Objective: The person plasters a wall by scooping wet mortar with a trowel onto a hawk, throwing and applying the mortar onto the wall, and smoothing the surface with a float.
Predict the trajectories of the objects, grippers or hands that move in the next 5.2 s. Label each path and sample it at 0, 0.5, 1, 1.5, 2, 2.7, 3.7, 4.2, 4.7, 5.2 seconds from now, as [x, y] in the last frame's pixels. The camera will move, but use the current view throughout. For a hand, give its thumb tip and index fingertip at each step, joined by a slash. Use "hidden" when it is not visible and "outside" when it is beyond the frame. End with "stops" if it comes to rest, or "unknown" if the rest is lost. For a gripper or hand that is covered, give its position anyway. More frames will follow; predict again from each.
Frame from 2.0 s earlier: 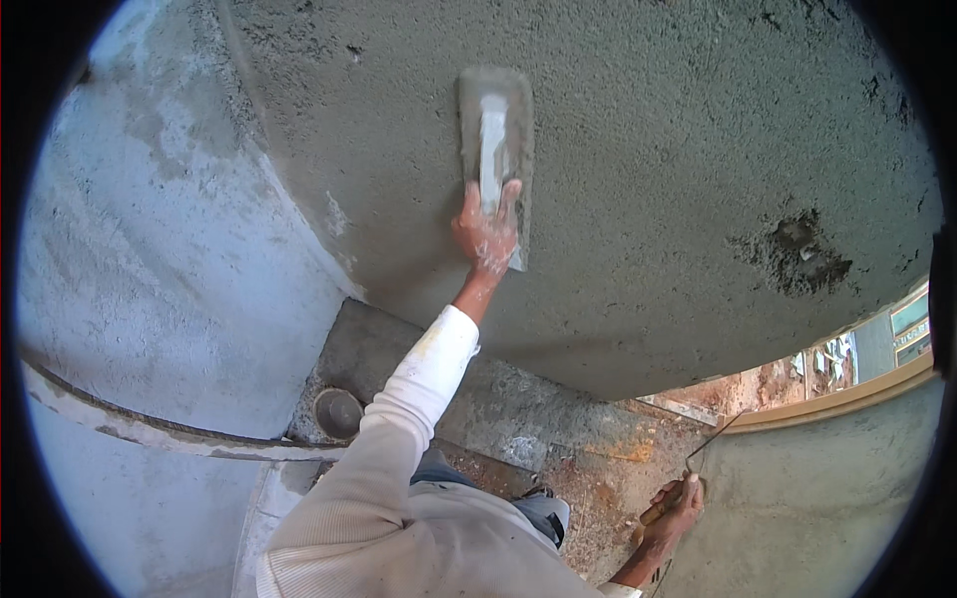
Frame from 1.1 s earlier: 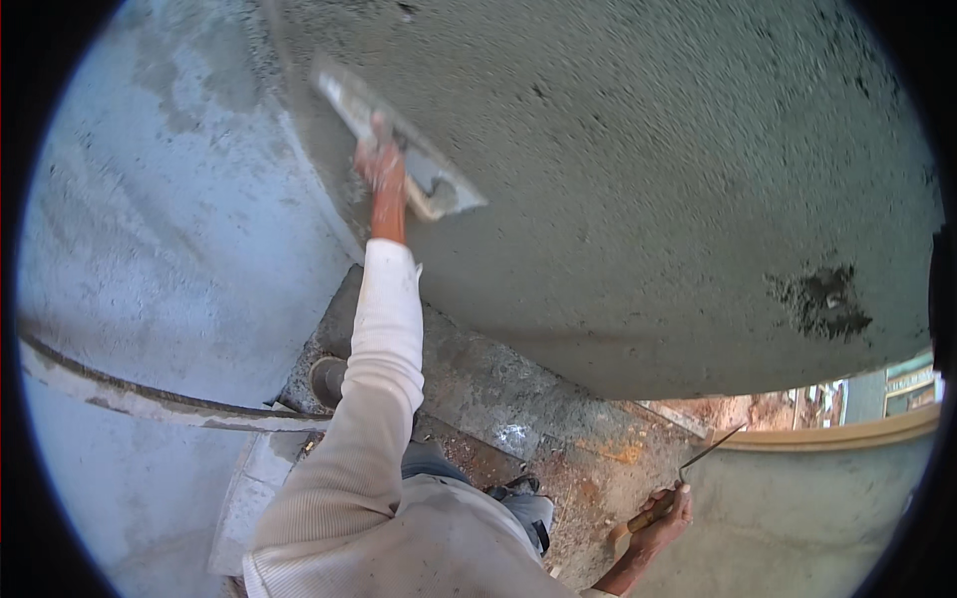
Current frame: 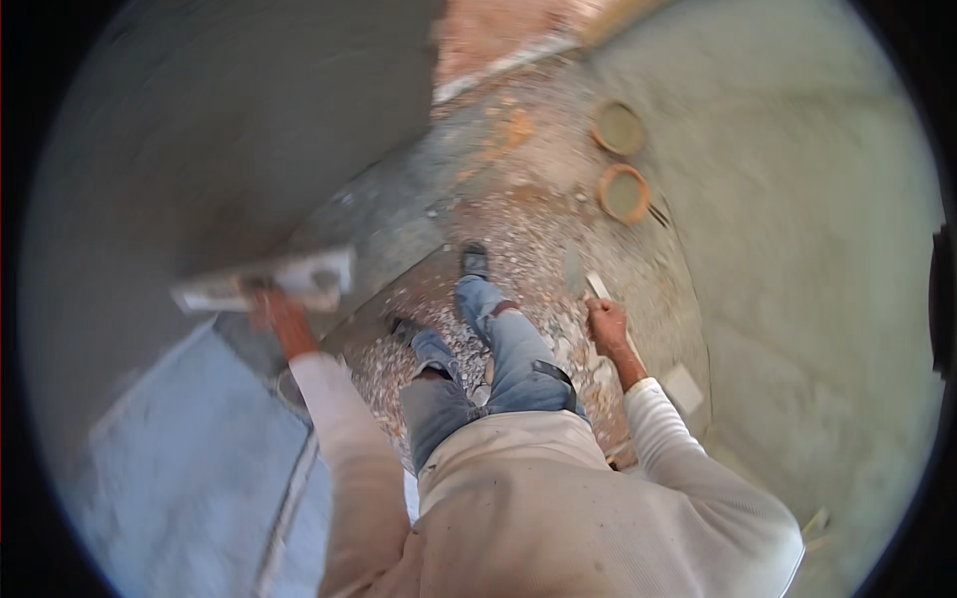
rectangular plastering float: [266, 284] [386, 329] [448, 272] [443, 288] [399, 292] stops
pointed steel trowel: [580, 284] [573, 254] [592, 217] [631, 196] [477, 243] [340, 281] [387, 256] [547, 195] [321, 265] [318, 247]
orange mortar bucket: [624, 194] [624, 194] [624, 194] [614, 202] [452, 253] [304, 287] [343, 297] [545, 197] [508, 235] [508, 235]
left hand: [290, 293]/[265, 281] [383, 303]/[382, 316] [456, 258]/[452, 266] [444, 284]/[443, 290] [421, 310]/[417, 309] [277, 305]/[285, 300] [356, 342]/[356, 339] [411, 340]/[420, 345] [407, 353]/[416, 353] [385, 351]/[394, 348]
right hand: [588, 299]/[589, 315] [583, 269]/[584, 268] [600, 226]/[607, 218] [628, 209]/[632, 215] [494, 273]/[496, 271] [321, 270]/[326, 268] [392, 279]/[393, 275] [551, 204]/[559, 202] [337, 269]/[339, 257] [328, 253]/[333, 245]

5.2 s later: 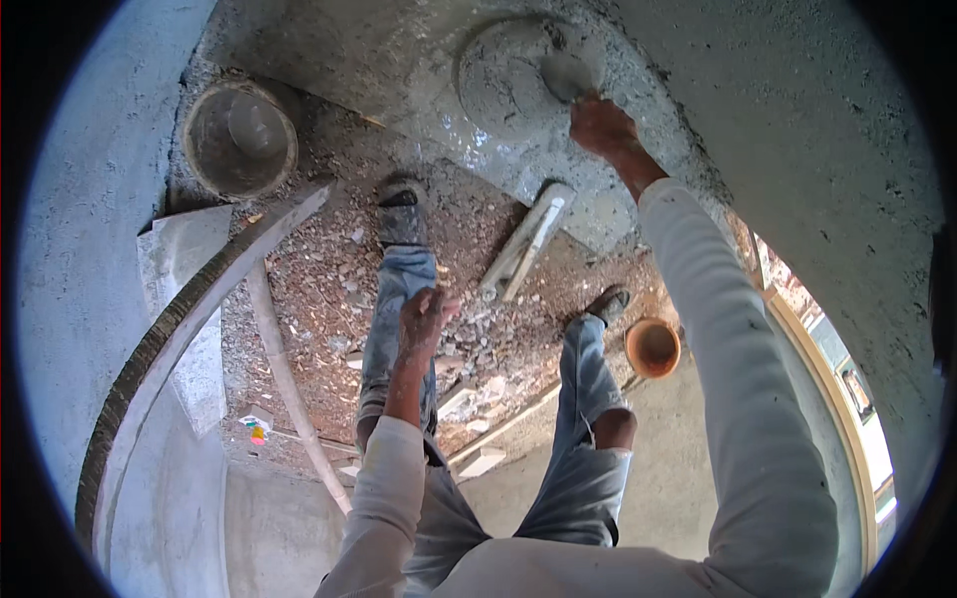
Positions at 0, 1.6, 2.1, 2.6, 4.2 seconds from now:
pointed steel trowel: [571, 84] [536, 110] [517, 94] [537, 234] [488, 210]
cement-stained grey water bucket: [241, 139] [241, 119] [226, 111] [404, 84] [291, 76]
left hand: [433, 289]/[440, 294] [260, 177]/[244, 173] [213, 191]/[199, 178] [325, 102]/[302, 101] [269, 163]/[248, 136]
right hand: [573, 114]/[578, 114] [545, 141]/[557, 136] [538, 121]/[544, 123] [545, 263]/[545, 259] [502, 237]/[503, 230]

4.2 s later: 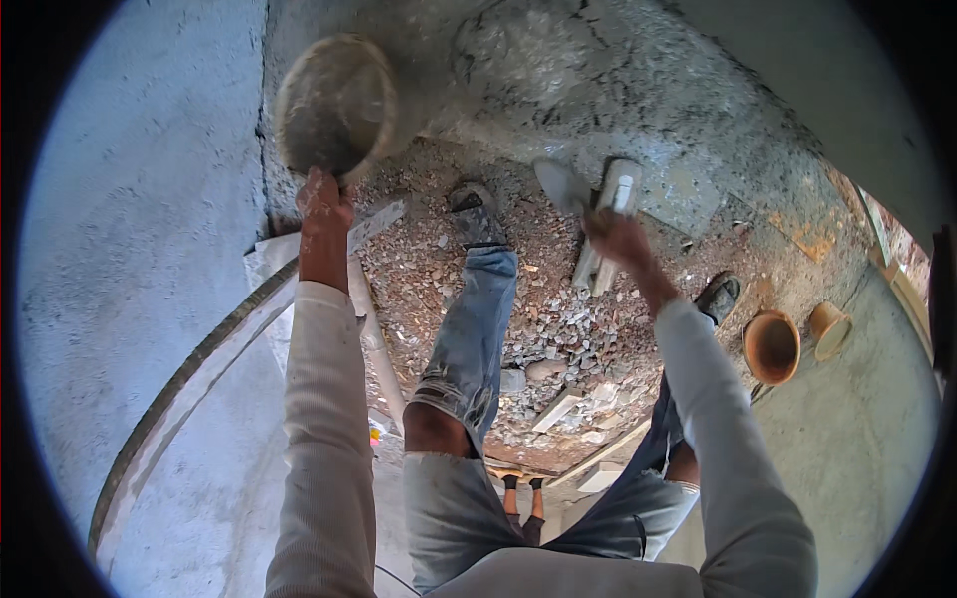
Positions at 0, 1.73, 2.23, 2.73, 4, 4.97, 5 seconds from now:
rectangular plastering float: [609, 221] [609, 221] [609, 221] [608, 217] [491, 243] [476, 239] [478, 238]
pointed steel trowel: [570, 196] [575, 112] [541, 100] [678, 137] [608, 115] [657, 194] [653, 197]
cement-stained grey water bucket: [338, 111] [300, 176] stops
left hand: [348, 181]/[324, 163] [526, 269]/[528, 263] [505, 267]/[509, 265] [623, 260]/[600, 241] [485, 260]/[485, 260] [472, 252]/[479, 251] [473, 251]/[480, 250]
right hand: [588, 222]/[592, 215] [576, 136]/[570, 134] [532, 91]/[539, 105] [690, 174]/[696, 178] [615, 142]/[617, 140] [685, 197]/[697, 193] [679, 196]/[692, 189]

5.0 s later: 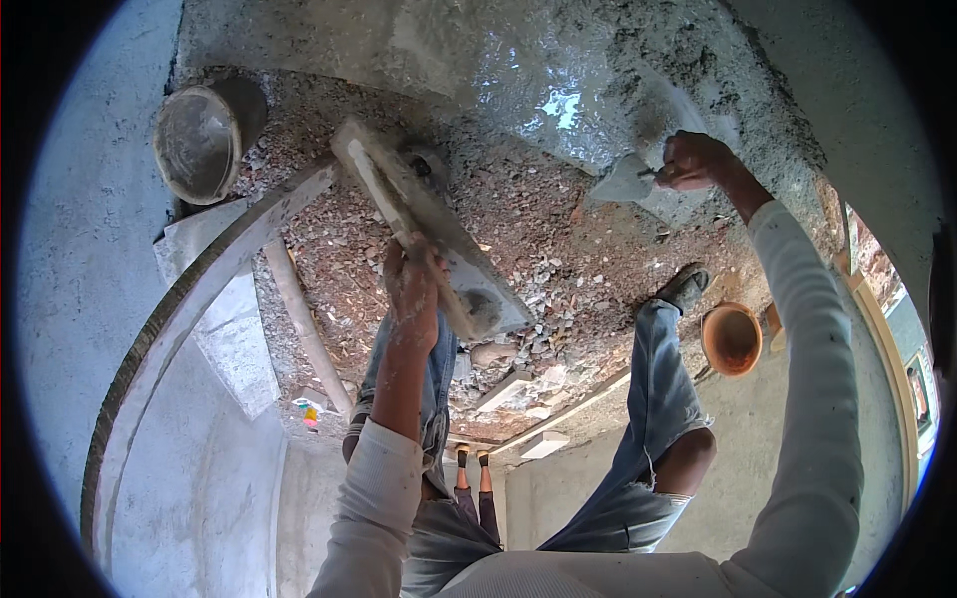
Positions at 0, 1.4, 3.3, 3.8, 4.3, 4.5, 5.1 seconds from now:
rectangular plastering float: [431, 232] [399, 224] [509, 235] [500, 236] [525, 211] [460, 228] [447, 209]
pointed steel trowel: [632, 179] [534, 18] [608, 197] [537, 105] [536, 65] [549, 67] [538, 70]
left hand: [418, 240]/[426, 237] [411, 235]/[420, 236] [448, 229]/[449, 227] [475, 223]/[476, 222] [475, 228]/[469, 221] [437, 236]/[435, 226] [422, 223]/[431, 221]
right hand: [663, 184]/[678, 177] [520, 19]/[517, 56] [636, 211]/[617, 200] [587, 113]/[587, 110] [525, 78]/[537, 70] [535, 68]/[514, 75] [519, 83]/[508, 113]

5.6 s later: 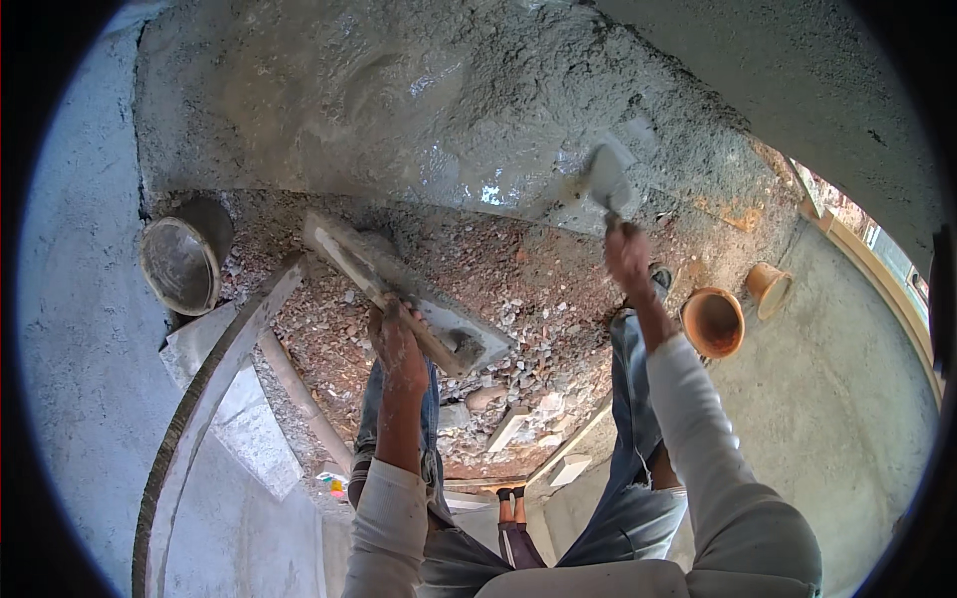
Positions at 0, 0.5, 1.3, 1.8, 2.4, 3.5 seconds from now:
rectangular plastering float: [407, 293] [434, 278] [430, 292] [445, 297] [435, 302] [459, 182]
pointed steel trowel: [609, 191] [684, 140] [604, 216] [564, 110] [509, 103] [526, 106]
left hand: [404, 289]/[411, 287] [416, 284]/[422, 283] [400, 284]/[411, 291] [415, 283]/[425, 291] [415, 290]/[428, 291] [431, 174]/[445, 172]
right hand: [621, 197]/[614, 223] [659, 152]/[659, 167] [593, 232]/[594, 234] [570, 133]/[578, 123] [529, 141]/[528, 142] [540, 136]/[551, 140]

